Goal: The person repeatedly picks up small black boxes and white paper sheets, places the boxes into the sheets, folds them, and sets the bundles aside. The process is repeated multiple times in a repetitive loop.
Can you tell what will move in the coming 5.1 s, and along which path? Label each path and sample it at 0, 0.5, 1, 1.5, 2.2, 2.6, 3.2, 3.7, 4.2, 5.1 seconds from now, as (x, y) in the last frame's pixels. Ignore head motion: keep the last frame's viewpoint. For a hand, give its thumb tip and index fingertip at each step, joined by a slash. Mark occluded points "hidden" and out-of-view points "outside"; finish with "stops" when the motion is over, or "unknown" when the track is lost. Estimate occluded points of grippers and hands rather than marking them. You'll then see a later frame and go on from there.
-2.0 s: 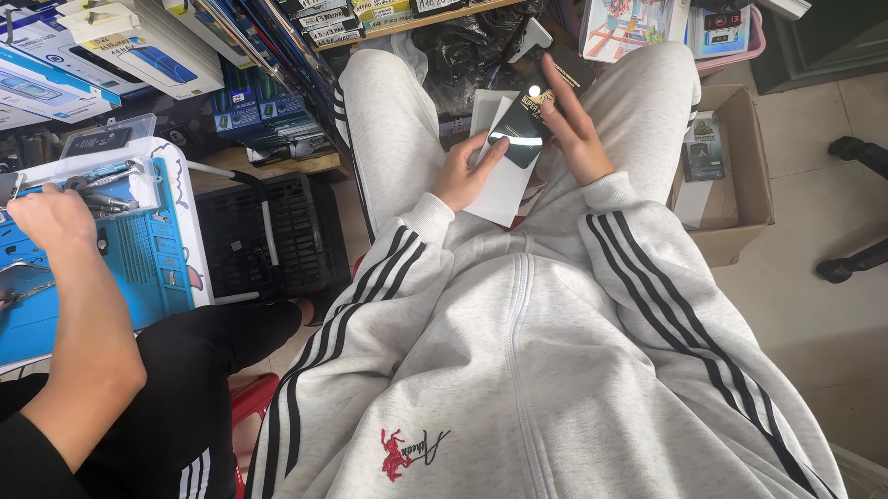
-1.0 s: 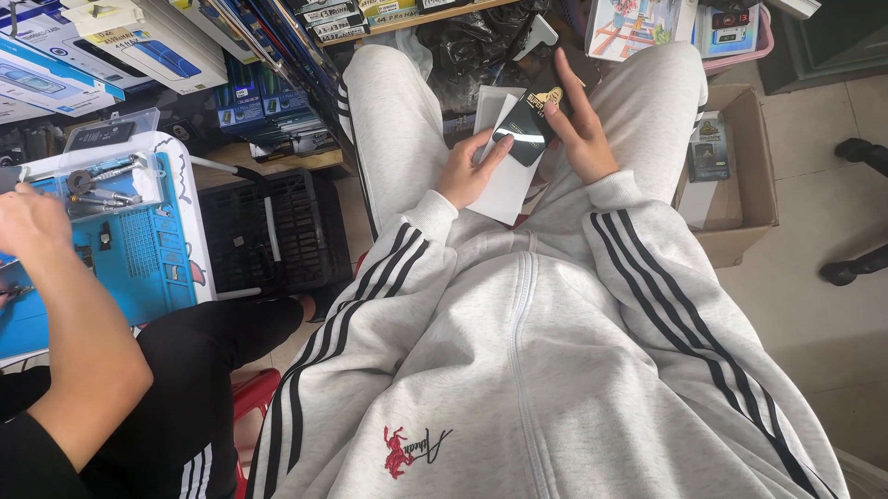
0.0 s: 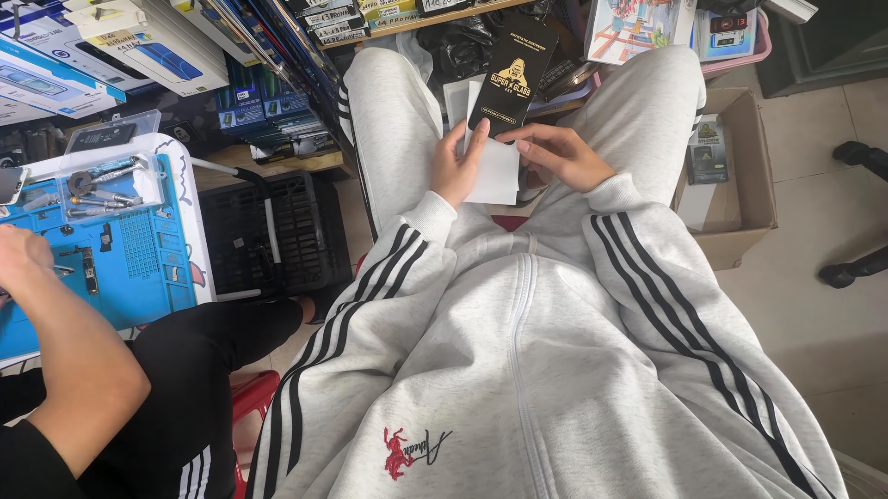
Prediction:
black screen protector with gold logo: (513, 80) (542, 108) (538, 98) (542, 109) (547, 108) (604, 70) (579, 76) (553, 92) (543, 100) hidden
white paper sleeve: (493, 161) (505, 174) (501, 174) (504, 174) (500, 173) (513, 169) (510, 168) (510, 167) (508, 169) (517, 136)
stack of white paper sleeves: (458, 107) (488, 112) (481, 110) (485, 111) (483, 111) (495, 113) (490, 111) (490, 112) (490, 113) (478, 110)
left hand: (488, 120)/(490, 116) (509, 138)/(520, 135) (503, 137)/(512, 125) (508, 138)/(510, 153) (501, 133)/(514, 130) (513, 144)/(487, 167) (509, 138)/(483, 164) (509, 139)/(494, 162) (508, 142)/(499, 133) (500, 135)/(503, 141)
right hand: (514, 145)/(495, 139) (559, 100)/(580, 45) (512, 163)/(494, 122) (582, 89)/(623, 38) (545, 114)/(545, 111) (603, 78)/(606, 73) (576, 89)/(578, 79) (548, 107)/(547, 91) (551, 102)/(557, 71) (520, 130)/(522, 108)

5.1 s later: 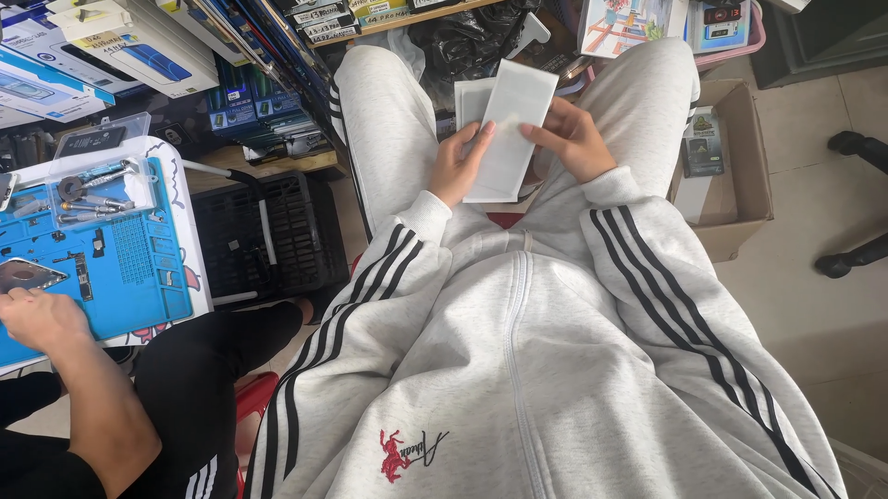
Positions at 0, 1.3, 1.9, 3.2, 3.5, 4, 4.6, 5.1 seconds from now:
white paper sleeve: (511, 133) (700, 157) hidden hidden hidden hidden hidden hidden
black screen protector with gold logo: hidden hidden hidden hidden hidden (537, 112) (580, 92) (557, 113)
white paper sleeve: hidden (492, 149) (490, 148) (507, 164) (507, 167) (517, 161) (512, 170) (502, 170)
stack of white paper sleeves: (470, 107) (483, 101) (482, 98) (491, 110) (493, 110) (496, 119) (496, 121) (489, 121)
left hand: (493, 132)/(497, 138) (493, 128)/(507, 139) (488, 139)/(502, 131) (522, 151)/(517, 148) (527, 156)/(521, 152) (526, 162)/(524, 156) (516, 159)/(520, 154) (500, 137)/(477, 166)
right hand: (513, 127)/(515, 104) (717, 194)/(717, 204) (771, 53)/(759, 56) (535, 107)/(538, 114) (530, 115)/(541, 118) (548, 105)/(549, 103) (614, 72)/(607, 59) (588, 79)/(584, 89)

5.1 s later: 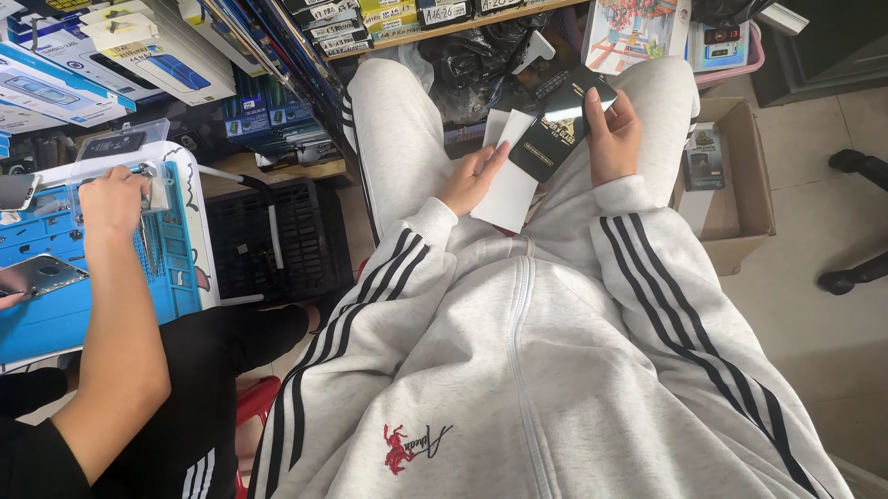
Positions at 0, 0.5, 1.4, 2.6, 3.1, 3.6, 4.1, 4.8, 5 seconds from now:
black screen protector with gold logo: (562, 123) (544, 120) (542, 117) (533, 103) (519, 92) (533, 103) (537, 105) (548, 121) (550, 128)
white paper sleeve: (508, 177) (505, 179) (503, 178) (501, 172) (494, 165) (500, 171) (501, 173) (506, 180) (508, 186)
stack of white paper sleeves: (495, 130) (488, 124) (485, 121) (474, 119) (461, 120) (474, 118) (479, 119) (489, 121) (495, 125)
left hand: (506, 146)/(484, 173) (508, 151)/(518, 148) (511, 147)/(515, 138) (499, 142)/(507, 138) (491, 135)/(490, 127) (501, 141)/(502, 135) (501, 142)/(511, 141) (515, 147)/(518, 139) (513, 157)/(518, 153)
right hand: (592, 92)/(588, 101) (548, 117)/(556, 72) (537, 122)/(536, 79) (534, 132)/(531, 87) (512, 163)/(495, 156) (557, 110)/(535, 117) (541, 124)/(541, 81) (563, 106)/(545, 91) (576, 98)/(585, 61)

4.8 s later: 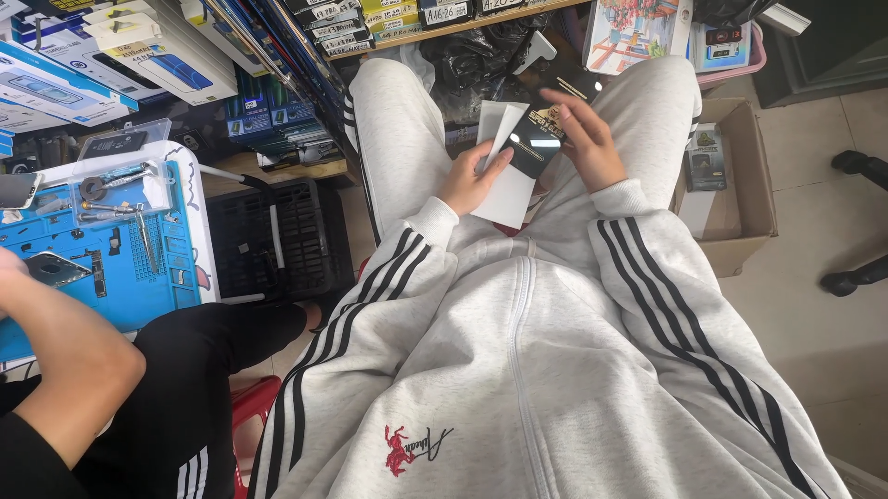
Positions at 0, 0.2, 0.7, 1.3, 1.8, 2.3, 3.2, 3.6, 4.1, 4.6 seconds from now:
black screen protector with gold logo: (549, 122) (551, 129) (536, 106) (544, 120) (528, 101) (518, 94) (541, 117) (538, 108) (551, 124) (544, 115)
white paper sleeve: (506, 180) (509, 186) (502, 174) (504, 179) (498, 169) (494, 165) (503, 178) stops
stack of white paper sleeves: (490, 122) (496, 126) (477, 121) (487, 122) (467, 120) (460, 120) (485, 121) (477, 121) (492, 124) (484, 124)
left hand: (516, 147)/(519, 140) (514, 157)/(519, 154) (505, 141)/(508, 137) (507, 149)/(517, 142) (498, 137)/(496, 130) (491, 133)/(488, 126) (507, 149)/(515, 151) (500, 145)/(510, 142) (515, 152)/(520, 143) (508, 150)/(510, 141)
right hand: (564, 107)/(546, 92) (577, 98)/(587, 61) (514, 158)/(498, 127) (573, 102)/(580, 62) (515, 145)/(505, 108) (526, 144)/(505, 165) (551, 116)/(546, 78) (518, 158)/(496, 134) (571, 102)/(571, 64) (528, 144)/(517, 111)

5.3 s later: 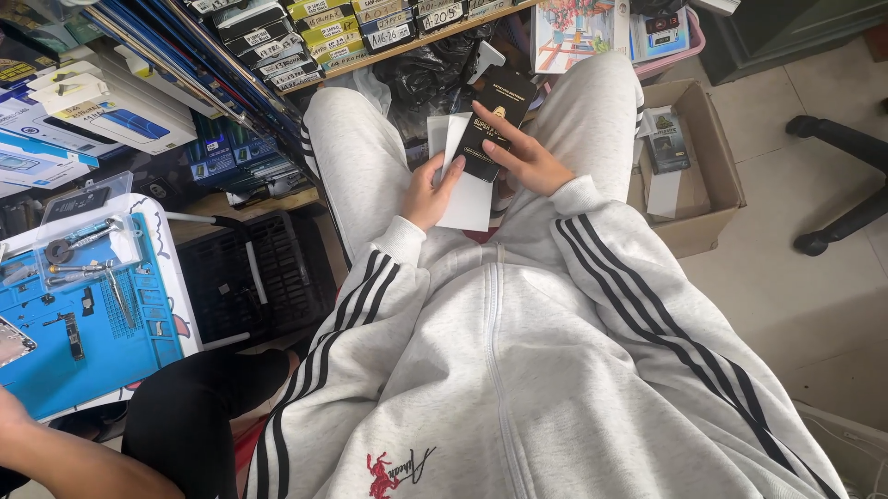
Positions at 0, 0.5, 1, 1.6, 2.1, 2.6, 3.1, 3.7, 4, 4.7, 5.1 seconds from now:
black screen protector with gold logo: (494, 122) (493, 118) (499, 122) (528, 90) (515, 98) (502, 111) (494, 126) (478, 146) hidden hidden hidden
white paper sleeve: (465, 187) (465, 185) (466, 184) (467, 194) (468, 196) (469, 200) (469, 202) (465, 199) (477, 170) (517, 109) (699, 146)
stack of white paper sleeves: (437, 137) (434, 135) (438, 136) (444, 131) (444, 132) (446, 133) (446, 134) (444, 130) (443, 135) (451, 123) (452, 126)
left hand: (463, 159)/(465, 150) (463, 155)/(464, 147) (478, 161)/(473, 154) (464, 160)/(468, 158) (465, 161)/(472, 168) (467, 161)/(470, 164) (469, 164)/(470, 170) (460, 158)/(462, 163) (467, 158)/(474, 163) (451, 147)/(447, 172) (456, 151)/(471, 158)
right hand: (485, 145)/(474, 107) (485, 138)/(474, 106) (494, 121)/(492, 118) (530, 99)/(528, 92) (513, 112)/(513, 108) (497, 122)/(498, 128) (499, 124)/(506, 85) (482, 176)/(475, 149) (498, 135)/(495, 116) (531, 113)/(525, 96) (705, 158)/(711, 145)

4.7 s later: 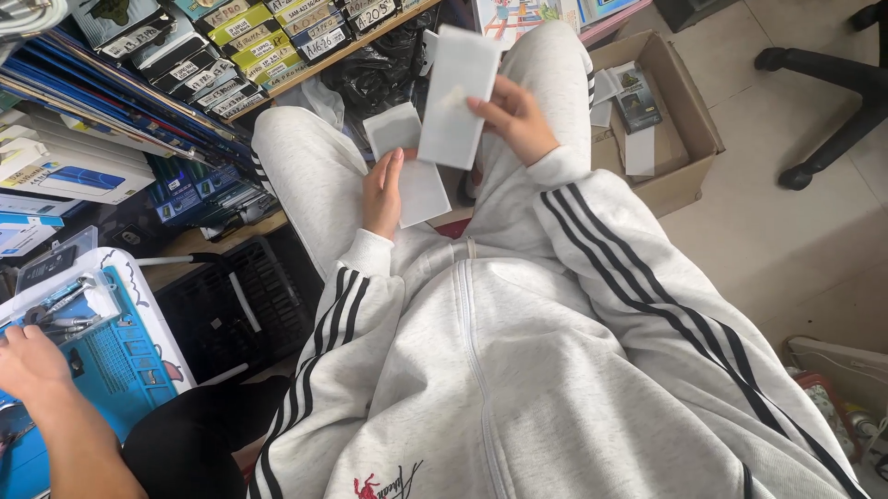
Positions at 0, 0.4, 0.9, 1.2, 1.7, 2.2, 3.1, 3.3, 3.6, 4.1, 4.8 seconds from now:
white paper sleeve: (458, 100) (657, 103) (671, 280) (641, 121) hidden hidden hidden hidden hidden hidden hidden
white paper sleeve: (409, 172) (411, 173) (411, 175) (413, 175) (417, 173) (421, 170) (430, 172) (436, 176) stops
left hand: (397, 150)/(399, 176) (404, 153)/(422, 157) (405, 156)/(422, 161) (406, 155)/(424, 160) (413, 162)/(424, 152) (425, 166)/(420, 151) (436, 169)/(416, 143) (439, 175)/(427, 160) (442, 179)/(431, 162) (442, 178)/(432, 165) (444, 177)/(436, 169)
right hand: (471, 102)/(464, 84) (665, 115)/(669, 99) (671, 238)/(670, 237) (669, 147)/(660, 159) (621, 113)/(614, 116) (441, 114)/(439, 98) (446, 120)/(447, 116) (455, 107)/(461, 129) (440, 133)/(449, 127) (445, 133)/(446, 119) (442, 127)/(441, 124)

